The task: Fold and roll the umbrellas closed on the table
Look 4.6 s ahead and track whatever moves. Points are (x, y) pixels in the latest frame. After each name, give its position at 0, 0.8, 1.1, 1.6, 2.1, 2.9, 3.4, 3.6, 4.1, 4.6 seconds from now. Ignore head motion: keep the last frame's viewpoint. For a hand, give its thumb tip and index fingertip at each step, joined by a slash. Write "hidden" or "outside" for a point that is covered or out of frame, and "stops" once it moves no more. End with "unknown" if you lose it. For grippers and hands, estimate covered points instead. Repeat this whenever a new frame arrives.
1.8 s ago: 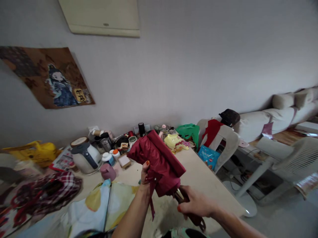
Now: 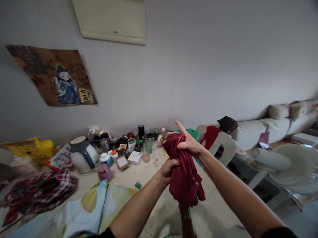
maroon folding umbrella: (184, 175) (192, 177) (192, 176) (190, 172) (189, 175) (189, 173) (189, 173) (190, 173) (188, 173) (186, 174)
right hand: (177, 146)/(174, 124) (179, 149)/(176, 132) (182, 142)/(181, 142) (181, 143)/(181, 139) (184, 141)/(187, 132) (187, 150)/(189, 142) (186, 155)/(190, 149) (187, 156)/(190, 151) (184, 156)/(187, 151) (189, 158)/(184, 153)

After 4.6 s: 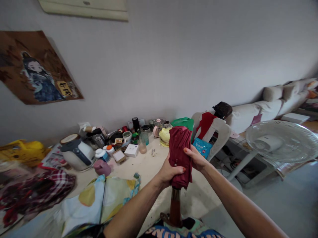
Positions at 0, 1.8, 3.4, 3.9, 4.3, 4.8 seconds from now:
maroon folding umbrella: (180, 164) (181, 163) hidden (210, 173) (191, 165) (180, 162)
left hand: (187, 170)/(183, 154) (186, 170)/(173, 147) unknown
right hand: (183, 148)/(178, 144) (188, 156)/(189, 155) unknown

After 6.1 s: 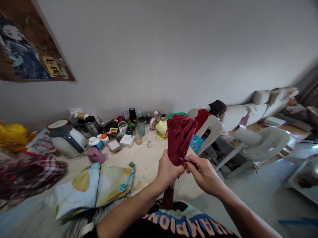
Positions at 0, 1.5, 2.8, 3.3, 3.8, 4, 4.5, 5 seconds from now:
maroon folding umbrella: hidden hidden (185, 159) (197, 164) stops
yellow floral folding umbrella: (95, 189) (95, 189) (96, 192) (95, 188) (165, 161) (164, 152) (168, 142) (166, 137)
left hand: (185, 165)/(176, 154) (184, 166)/(176, 157) (106, 209)/(103, 203) (101, 208)/(101, 210) (147, 178)/(148, 181) (149, 170)/(152, 172) (145, 172)/(148, 172) (139, 174)/(142, 173)
right hand: (186, 162)/(185, 170) (180, 166)/(179, 171) (188, 168)/(191, 162) unknown

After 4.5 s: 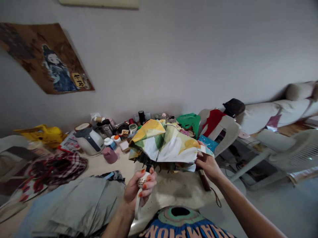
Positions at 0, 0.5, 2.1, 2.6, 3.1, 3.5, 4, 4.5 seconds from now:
yellow floral folding umbrella: (164, 144) (168, 136) hidden hidden (168, 137) (171, 139) (173, 145) (162, 144)
right hand: (192, 159)/(194, 142) (195, 160)/(191, 153) unknown

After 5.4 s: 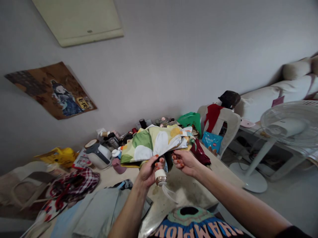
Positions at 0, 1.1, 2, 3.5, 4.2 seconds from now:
yellow floral folding umbrella: (154, 145) (168, 171) hidden (152, 140) (150, 142)
left hand: (159, 155)/(160, 159) (166, 177)/(170, 177) unknown
right hand: (173, 152)/(176, 154) (171, 175)/(174, 181) (188, 167)/(185, 168) (173, 145)/(177, 132) (176, 149)/(171, 139)

